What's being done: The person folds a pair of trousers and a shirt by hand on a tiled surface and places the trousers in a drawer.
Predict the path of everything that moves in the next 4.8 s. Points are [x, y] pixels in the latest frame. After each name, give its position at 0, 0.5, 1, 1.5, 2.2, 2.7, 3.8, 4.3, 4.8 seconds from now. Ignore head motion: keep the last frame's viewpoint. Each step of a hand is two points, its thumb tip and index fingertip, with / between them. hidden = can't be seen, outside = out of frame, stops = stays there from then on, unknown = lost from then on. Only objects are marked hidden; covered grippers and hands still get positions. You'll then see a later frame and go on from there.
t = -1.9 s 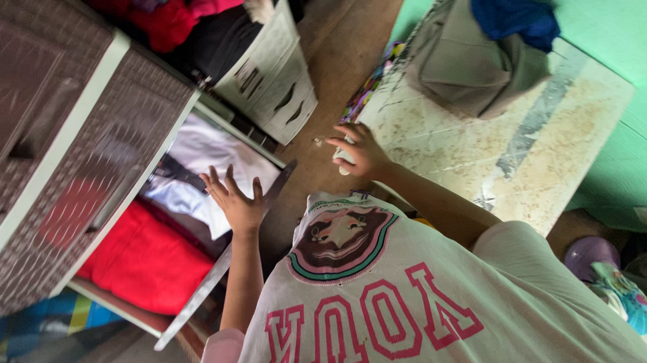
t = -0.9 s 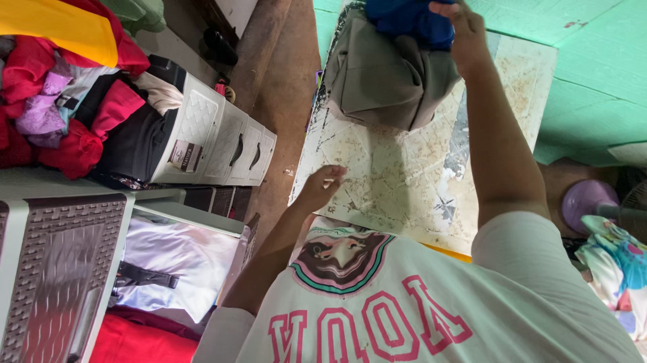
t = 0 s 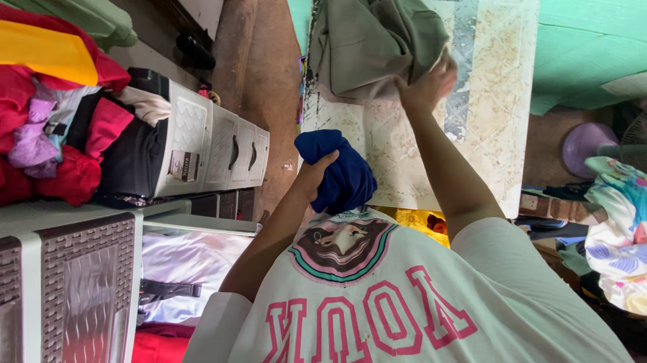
khaki-grey trousers: [376, 48] [376, 48] [362, 43] outside [367, 174] [543, 177] [464, 152] [504, 188] [398, 228]
blue shirt: [339, 171] [354, 127] [474, 30] [449, 72] stops
left hand: [337, 153]/[338, 145] [333, 99]/[329, 98] [336, 73]/[318, 76] [376, 48]/[364, 2] [300, 145]/[267, 35] [320, 136]/[324, 90] [322, 155]/[317, 131] [390, 163]/[389, 142] [250, 120]/[243, 108]
right hand: [396, 78]/[447, 52] [372, 131]/[368, 119] [485, 11]/outside [355, 146]/[345, 144] [386, 101]/[378, 85] [413, 194]/[431, 169] [476, 198]/[478, 194] [422, 194]/[426, 170] [438, 122]/[451, 118]

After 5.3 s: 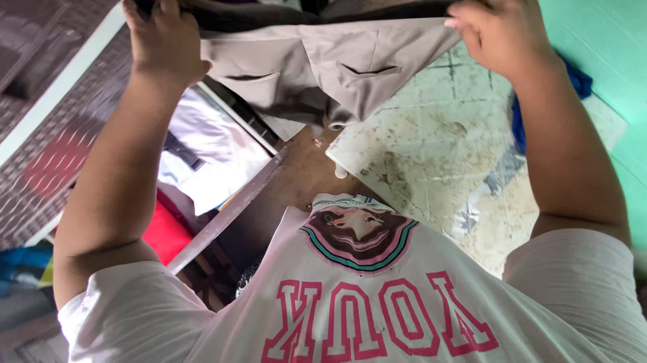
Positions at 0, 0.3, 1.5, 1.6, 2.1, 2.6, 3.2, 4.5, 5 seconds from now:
khaki-grey trousers: [318, 61] [299, 74] [297, 82] [303, 84] [304, 129] [307, 126] [293, 103] [297, 103] [312, 53]
left hand: [205, 66]/[178, 33] [189, 100]/[173, 82] [177, 89]/[178, 82] [186, 103]/[183, 99] [257, 105]/[266, 91] [268, 108]/[268, 84] [255, 81]/[239, 66] [232, 85]/[226, 81] unknown
right hand: [459, 24]/[461, 21] [405, 6]/outside [460, 30]/[446, 7] [469, 18]/outside [303, 56]/[300, 58] [313, 56]/[291, 70] [340, 91]/[330, 84] [354, 111]/[367, 84] outside

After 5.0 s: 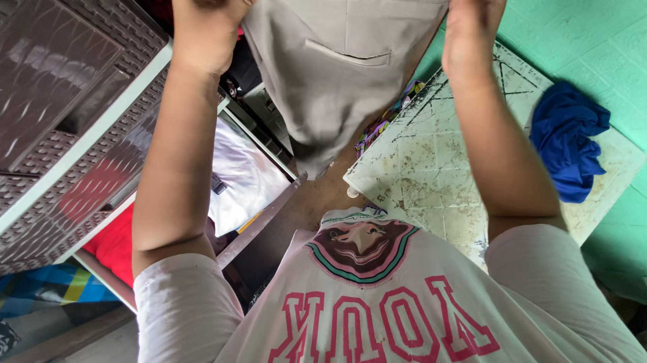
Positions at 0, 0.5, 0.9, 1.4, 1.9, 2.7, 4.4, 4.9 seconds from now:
khaki-grey trousers: [339, 66] [342, 60] [291, 91] [293, 64] [290, 69] [270, 18] [383, 36] [441, 55]
right hand: outside [344, 81]/[323, 93] [321, 139]/[308, 155] [344, 106]/[330, 108] [394, 83]/[380, 80] [393, 111]/[399, 105] unknown

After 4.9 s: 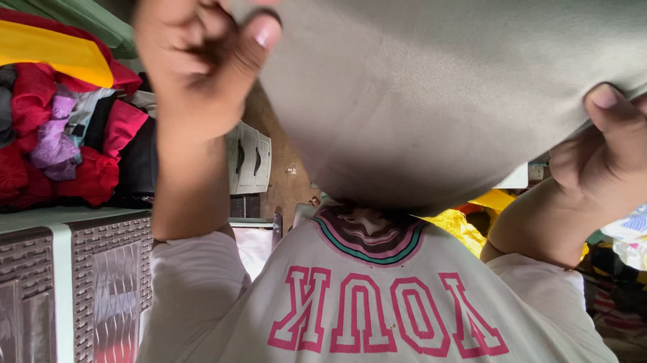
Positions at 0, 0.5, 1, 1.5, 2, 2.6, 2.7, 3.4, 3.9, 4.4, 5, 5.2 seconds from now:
khaki-grey trousers: [414, 101] [276, 97] [295, 74] [346, 110] [375, 110] [377, 117] [369, 115] [378, 118] [376, 125] [381, 119] stops
left hand: [253, 34]/[243, 21] outside [263, 13]/[260, 7] [436, 56]/[442, 53] [436, 87]/[438, 60] [302, 121]/[294, 121] [305, 119]/[298, 120] [333, 119]/[314, 102] [318, 145]/[305, 139] [315, 105]/[306, 106] [319, 108]/[311, 108] [316, 79]/[312, 81]
right hand: [571, 98]/[610, 92] [368, 156]/[361, 151] [355, 107]/[362, 93] [440, 149]/[443, 142] [454, 149]/[460, 162] [335, 84]/[335, 67] [336, 87]/[333, 72] [326, 110]/[320, 102] [409, 115]/[408, 94] [427, 115]/[437, 96] [456, 103]/[462, 82] [455, 85]/[467, 77]

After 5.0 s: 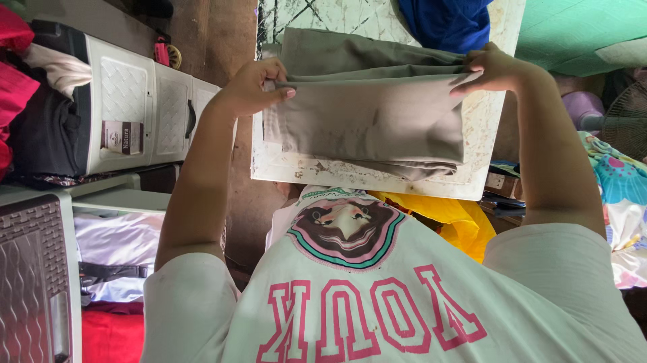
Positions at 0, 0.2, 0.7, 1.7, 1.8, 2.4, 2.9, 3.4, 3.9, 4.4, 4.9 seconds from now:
khaki-grey trousers: [369, 109] [371, 109] [373, 106] [381, 108] [383, 109] [377, 116] [367, 110] [354, 106] [323, 88] [321, 97] [325, 94]
left hand: [293, 94]/[283, 92] [294, 51]/[290, 53] [304, 95]/[270, 78] [298, 105]/[286, 77] [300, 108]/[294, 77] [356, 129]/[362, 99] [381, 149]/[389, 101] [351, 75]/[355, 64] [294, 62]/[292, 50] [295, 58]/[284, 50] [289, 69]/[277, 78]
right hand: [454, 99]/[466, 72] [456, 75]/[472, 66] [418, 162]/[443, 137] [470, 173]/[474, 161] [467, 175]/[473, 164] [467, 145]/[475, 142] [449, 160]/[445, 144] [389, 149]/[393, 100] [285, 109]/[293, 75] [336, 60]/[349, 33] [299, 102]/[308, 68]

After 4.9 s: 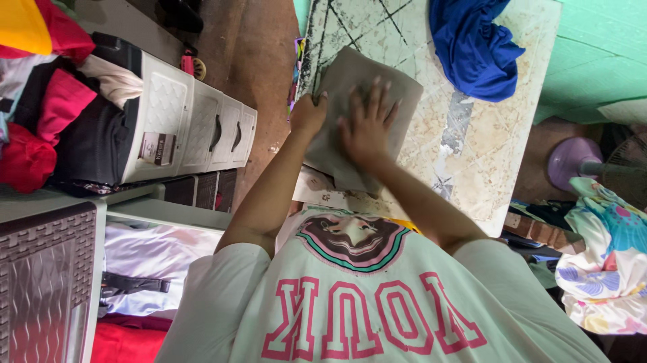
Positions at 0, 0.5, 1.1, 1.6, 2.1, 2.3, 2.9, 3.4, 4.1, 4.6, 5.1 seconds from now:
khaki-grey trousers: [359, 119] [355, 112] [311, 154] [227, 324] outside outside outside outside outside outside outside
left hand: [326, 92]/[312, 99] [335, 106]/[325, 105] [277, 171]/[293, 158] outside outside outside outside outside outside outside outside
right hand: [336, 125]/[348, 94] [337, 147]/[337, 130] [356, 133]/[329, 144] [261, 305]/[247, 297] outside outside outside outside outside outside [295, 360]/[285, 353]

